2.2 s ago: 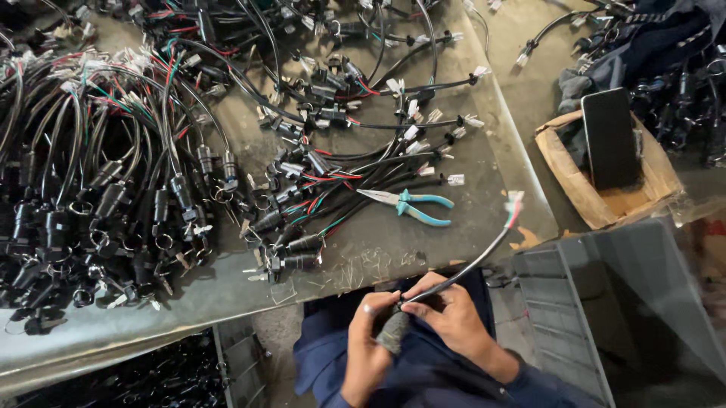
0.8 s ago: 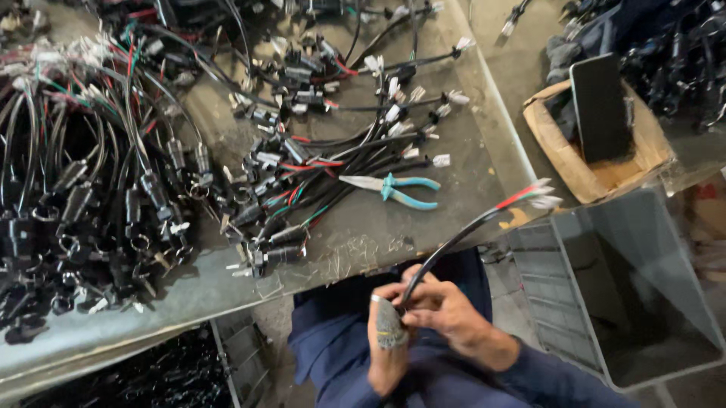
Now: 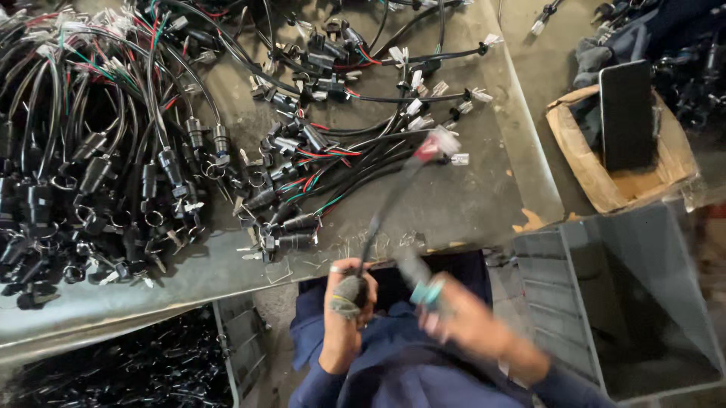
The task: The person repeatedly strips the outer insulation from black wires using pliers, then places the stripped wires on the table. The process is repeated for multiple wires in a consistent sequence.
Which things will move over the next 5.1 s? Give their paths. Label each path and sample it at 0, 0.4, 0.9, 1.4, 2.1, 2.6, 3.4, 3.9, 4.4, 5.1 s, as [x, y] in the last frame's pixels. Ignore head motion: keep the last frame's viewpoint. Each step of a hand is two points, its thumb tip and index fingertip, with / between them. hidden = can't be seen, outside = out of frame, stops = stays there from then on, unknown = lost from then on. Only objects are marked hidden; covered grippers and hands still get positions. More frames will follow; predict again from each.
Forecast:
teal-handled needle-nose pliers: [424, 290] [426, 296] [427, 285] [426, 284] [426, 281] [421, 290] [411, 295] [415, 289] [418, 233] [416, 185]
black key switch with cable: [377, 221] [434, 261] [411, 231] [407, 235] [397, 234] [395, 234] [404, 244] [324, 229] [174, 157] [174, 157]
black key switch with cable: [354, 187] [354, 187] [354, 187] [354, 187] [354, 187] [354, 187] [354, 187] [354, 187] [352, 181] [442, 262]
left hand: [357, 278]/[360, 267] [381, 292]/[400, 281] [396, 294]/[390, 270] [399, 290]/[391, 281] [396, 289]/[386, 275] [393, 291]/[384, 275] [369, 296]/[364, 262] [331, 320]/[320, 270] [307, 216]/[314, 192] [419, 307]/[426, 278]
right hand: [424, 315]/[418, 292] [437, 303]/[419, 277] [446, 300]/[430, 268] [451, 299]/[426, 270] [439, 297]/[425, 276] [434, 309]/[414, 284] [413, 315]/[414, 297] [429, 301]/[410, 275] [435, 242]/[423, 216] [515, 177]/[482, 203]

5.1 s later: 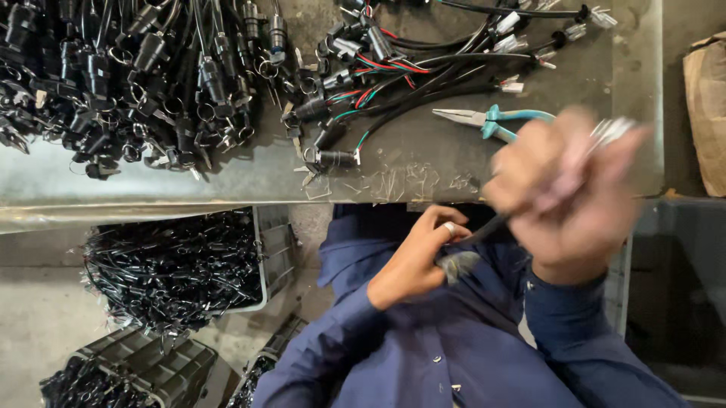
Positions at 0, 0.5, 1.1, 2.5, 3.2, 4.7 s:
teal-handled needle-nose pliers: [490, 121] [490, 121] [490, 121] [490, 121] [532, 195] [469, 244]
black key switch with cable: [499, 221] [492, 192] [498, 220] [492, 221] [443, 161] [464, 188]
left hand: [459, 263]/[474, 235] [448, 239]/[452, 225] [441, 241]/[443, 206] [464, 246]/[461, 227] [407, 202]/[411, 194] [426, 247]/[422, 220]
right hand: [650, 130]/[586, 161] [585, 145]/[567, 163] [458, 224]/[468, 213] [461, 251]/[461, 239] [499, 222]/[511, 205] [482, 259]/[473, 236]

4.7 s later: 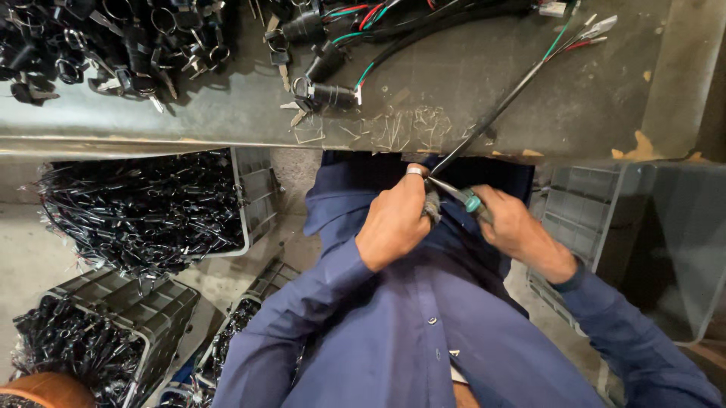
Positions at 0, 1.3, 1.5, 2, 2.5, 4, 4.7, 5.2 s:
teal-handled needle-nose pliers: [468, 201] [511, 104] [502, 87] [525, 49] stops
black key switch with cable: hidden outside outside outside [516, 176] [509, 181] [489, 149] [524, 180]
left hand: [422, 203]/[420, 173] outside outside [456, 56]/[486, 24] [464, 211]/[480, 189] [440, 216]/[457, 181] [431, 187]/[433, 166] [453, 202]/[463, 184]
right hand: [478, 216]/[472, 192] [501, 139]/[526, 92] [507, 126]/[517, 82] [535, 93]/[501, 66] [704, 122]/[619, 148] [458, 195]/[464, 190] [438, 222]/[432, 189] [464, 214]/[454, 200]

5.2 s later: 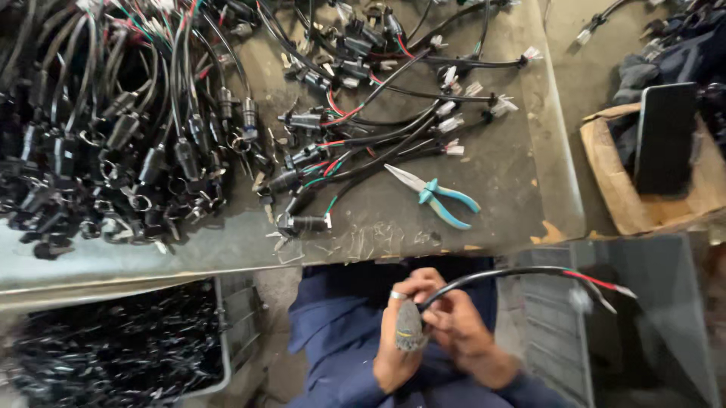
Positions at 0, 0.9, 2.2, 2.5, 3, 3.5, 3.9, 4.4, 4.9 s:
teal-handled needle-nose pliers: [428, 192] [430, 305] [428, 295] [422, 305] [421, 312] [420, 300] [435, 310] [414, 234] [429, 174]
black key switch with cable: [471, 278] [429, 249] [412, 242] [418, 257] [415, 262] [413, 252] [331, 208] [165, 79] [165, 79]
black key switch with cable: [365, 176] [365, 176] [365, 176] [365, 176] [365, 176] [365, 176] [365, 176] [366, 196] [416, 287]
left hand: [417, 304]/[423, 287] [381, 271]/[399, 267] [388, 303]/[382, 282] [374, 303]/[372, 281] [397, 312]/[392, 289] [384, 317]/[378, 269] [283, 292]/[277, 252] [298, 246]/[307, 219] [378, 319]/[385, 293]
right hand: [427, 313]/[418, 302] [447, 340]/[425, 295] [438, 305]/[431, 284] [426, 317]/[427, 300] [416, 318]/[417, 299] [425, 315]/[416, 296] [423, 308]/[421, 287] [430, 257]/[423, 223] [495, 231]/[446, 220]

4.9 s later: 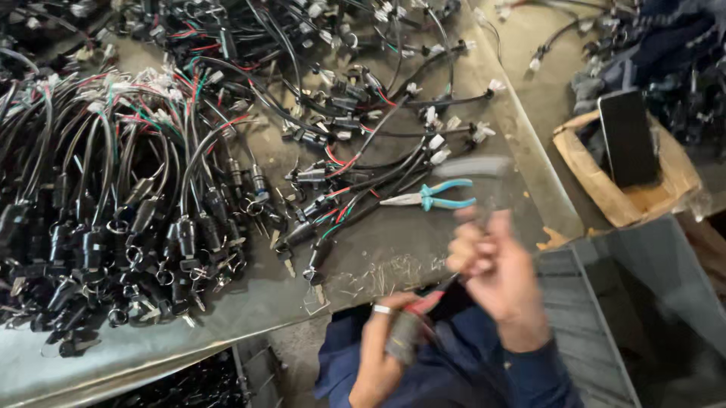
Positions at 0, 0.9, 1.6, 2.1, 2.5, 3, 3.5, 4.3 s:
black key switch with cable: [448, 283] [491, 260] [521, 255] [495, 263] [480, 241] [490, 273] [463, 269] [450, 270]
left hand: [420, 323]/[420, 298] [449, 305]/[451, 291] [482, 308]/[483, 290] [447, 314]/[444, 304] [456, 305]/[458, 301] [445, 321]/[436, 296] [436, 329]/[426, 297] [440, 306]/[435, 291]
right hand: [504, 217]/[462, 217] [520, 236]/[499, 260] [583, 182]/[553, 205] [579, 171]/[548, 195] [477, 275]/[453, 275] [451, 306]/[447, 272] [445, 311]/[441, 285] [448, 312]/[440, 302]

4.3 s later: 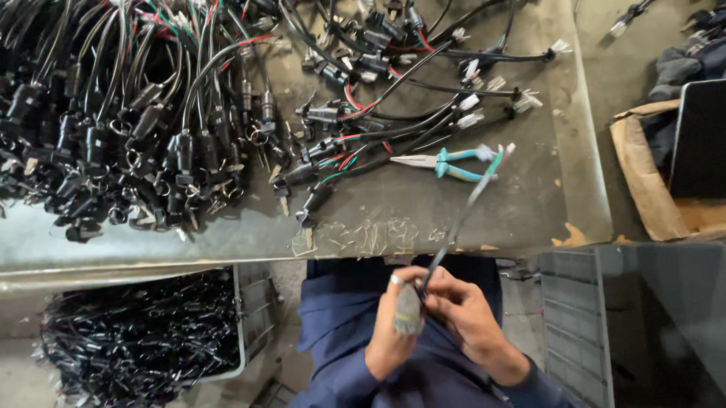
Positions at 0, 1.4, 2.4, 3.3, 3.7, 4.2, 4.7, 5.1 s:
teal-handled needle-nose pliers: [441, 163] [436, 309] [440, 300] [439, 315] [470, 282] [431, 222] [438, 208] [439, 194]
black key switch with cable: [438, 258] [441, 284] [426, 245] [436, 261] [220, 102] hidden hidden hidden
black key switch with cable: [383, 96] [383, 96] [383, 96] [383, 96] [383, 96] [383, 96] [392, 120] [447, 236]
left hand: [422, 292]/[421, 276] [403, 303]/[405, 286] [404, 300]/[398, 281] [419, 322]/[420, 295] [269, 224]/[237, 193] [344, 199]/[354, 156] [334, 110]/[336, 99] [440, 265]/[437, 239]
right hand: [429, 299]/[425, 288] [443, 318]/[435, 292] [453, 312]/[444, 289] [431, 320]/[427, 302] [457, 277]/[457, 250] [455, 227]/[463, 211] [447, 231]/[441, 202] [522, 154]/[471, 158]

